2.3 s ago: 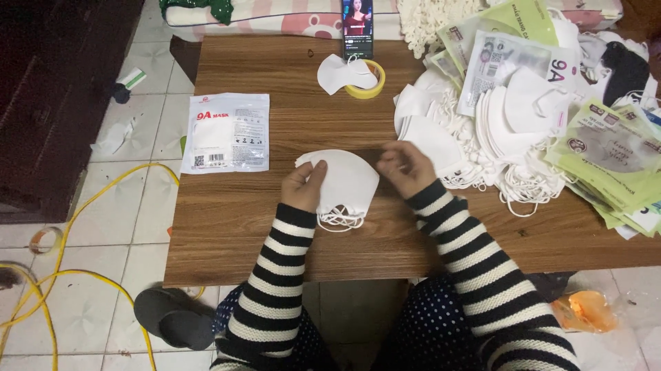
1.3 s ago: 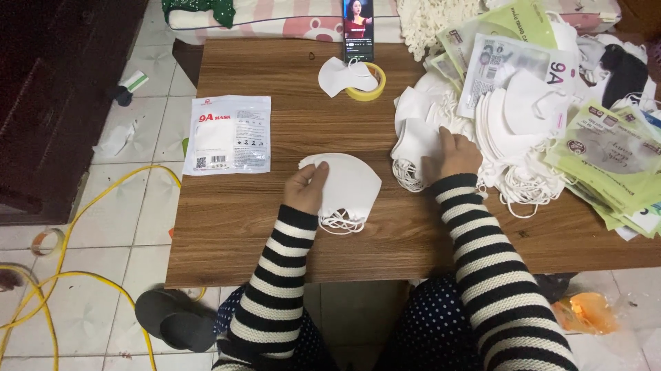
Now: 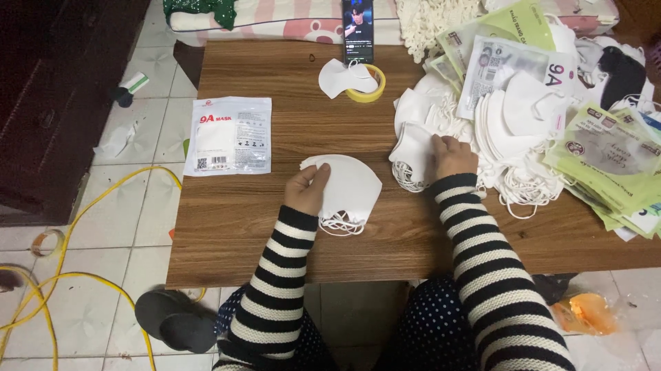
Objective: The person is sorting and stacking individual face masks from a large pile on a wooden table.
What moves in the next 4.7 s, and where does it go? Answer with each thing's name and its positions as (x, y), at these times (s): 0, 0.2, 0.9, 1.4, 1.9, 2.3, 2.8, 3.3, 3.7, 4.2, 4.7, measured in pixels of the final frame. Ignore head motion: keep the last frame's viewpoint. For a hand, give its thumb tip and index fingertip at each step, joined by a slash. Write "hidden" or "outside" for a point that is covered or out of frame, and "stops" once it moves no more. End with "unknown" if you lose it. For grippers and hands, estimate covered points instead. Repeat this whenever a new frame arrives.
stack of white face masks: (346, 190) (346, 189) (327, 182) (335, 190) (346, 190) (350, 190) (350, 189) (353, 190) (356, 190) stops
white folded face mask: (417, 147) (417, 147) (391, 157) (360, 189) (360, 188) (360, 188) (357, 185) (358, 187) stops
left hand: (329, 166)/(335, 170) (327, 167)/(333, 171) (318, 164)/(320, 167) (324, 169)/(331, 169) (326, 168)/(333, 163) (332, 168)/(339, 162) (331, 165)/(331, 161) (334, 169)/(340, 166) (332, 170)/(323, 142) (336, 178)/(345, 168) (337, 178)/(345, 167)
right hand: (440, 156)/(435, 137) (442, 155)/(436, 140) (402, 153)/(411, 140) (373, 176)/(374, 162) (373, 171)/(374, 158) (371, 171)/(375, 158) (364, 173)/(368, 154) (384, 157)/(387, 148) (419, 166)/(435, 139) (421, 165)/(434, 131) (428, 154)/(451, 117)

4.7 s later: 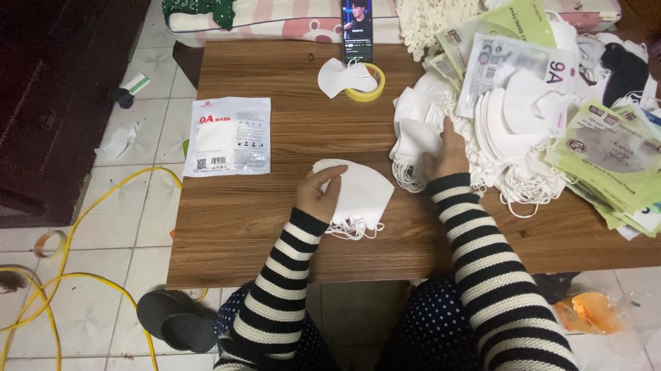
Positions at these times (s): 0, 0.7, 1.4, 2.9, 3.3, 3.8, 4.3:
white folded face mask: (421, 139) (365, 184) (364, 194) hidden hidden hidden hidden
white folded face mask: hidden (422, 143) (422, 143) (385, 146) (356, 187) (355, 188) (350, 184)
left hand: (336, 179)/(344, 167) (336, 167)/(335, 162) (346, 176)/(347, 176) (315, 169)/(321, 170) (320, 168)/(332, 168) stops
right hand: (427, 154)/(450, 117) (373, 185)/(374, 169) (410, 157)/(418, 140) (415, 146)/(413, 144) (381, 173)/(381, 170) (375, 175)/(376, 173) (412, 160)/(417, 144)

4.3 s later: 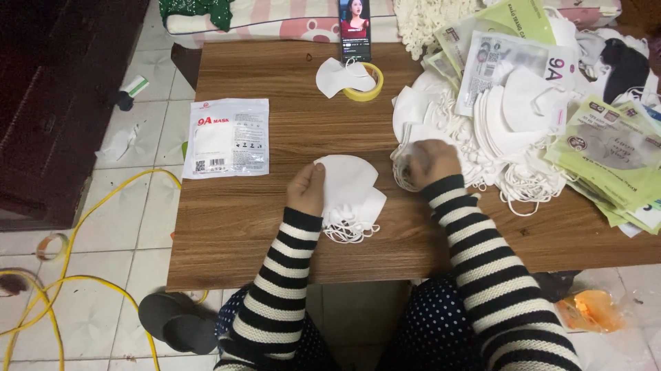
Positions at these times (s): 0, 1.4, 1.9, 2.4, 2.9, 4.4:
white folded face mask: (430, 139) (419, 152) (419, 151) (410, 148) (364, 185) (357, 188)
white folded face mask: hidden hidden hidden hidden (434, 149) (419, 146)
right hand: (411, 159)/(416, 143) (428, 160)/(448, 132) (430, 164)/(440, 146) (424, 149)/(426, 142) (374, 181)/(374, 156) (416, 167)/(432, 135)

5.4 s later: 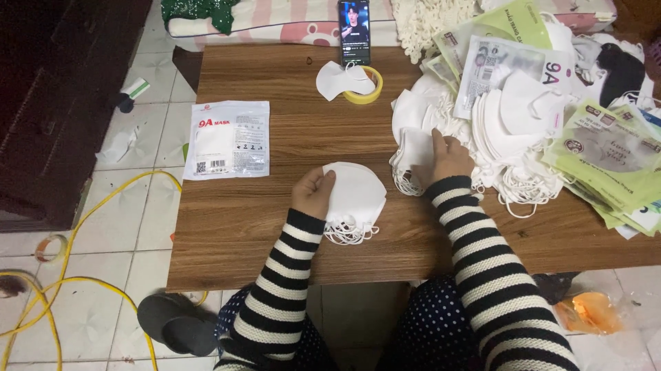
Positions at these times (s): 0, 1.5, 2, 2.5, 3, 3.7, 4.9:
white folded face mask: (418, 149) (363, 197) (354, 195) (360, 195) (363, 195) (362, 196) hidden
white folded face mask: hidden hidden hidden (424, 150) (424, 150) (418, 149) (364, 197)
left hand: (330, 171)/(336, 170) (330, 173)/(337, 168) (327, 172)/(334, 166) (352, 184)/(356, 172) (347, 184)/(353, 174) (347, 183)/(351, 175) (347, 177)/(348, 178)
right hand: (418, 170)/(435, 132) (366, 181)/(369, 183) (362, 186)/(365, 181) (365, 180)/(369, 183) (409, 163)/(417, 148) (422, 168)/(435, 136) (366, 182)/(365, 181)

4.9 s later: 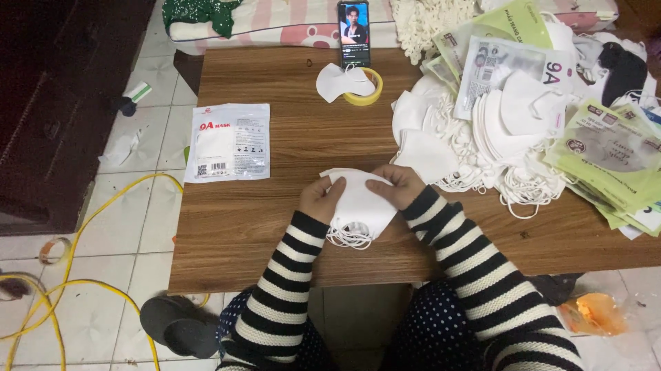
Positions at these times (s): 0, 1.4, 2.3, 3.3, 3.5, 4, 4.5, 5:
white folded face mask: (428, 156) (416, 156) (365, 185) (356, 194) stops
left hand: (348, 179)/(348, 179) (343, 183)/(346, 183) (327, 175)/(332, 175) (332, 172)/(339, 173) stops
right hand: (366, 184)/(366, 182) (434, 163)/(440, 145) (378, 170)/(379, 171) (367, 179)/(368, 178) (387, 165)/(387, 162) (421, 172)/(440, 142) (428, 168)/(436, 146) (432, 173)/(439, 150)

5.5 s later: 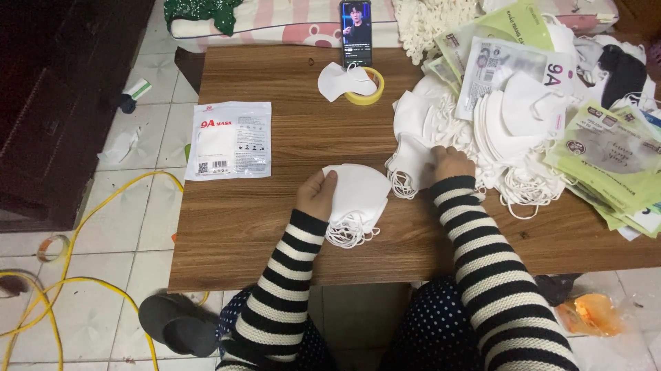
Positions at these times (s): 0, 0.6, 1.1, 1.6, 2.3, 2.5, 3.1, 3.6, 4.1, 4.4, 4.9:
white folded face mask: (413, 158) (396, 155) (396, 162) (369, 184) (359, 192) (358, 192) (359, 193) (360, 193) (360, 193) (356, 191) hidden
white folded face mask: hidden hidden hidden hidden (418, 151) (418, 151) (413, 156) (413, 158) (411, 155) (408, 132) (361, 187)
right hand: (433, 165)/(433, 153) (409, 148)/(410, 147) (412, 152)/(408, 152) (382, 173)/(382, 173) (377, 168)/(377, 173) (410, 164)/(417, 149) (415, 174)/(430, 151) (424, 170)/(439, 156) (430, 156)/(434, 151) (429, 140)/(432, 139) (377, 181)/(380, 180)

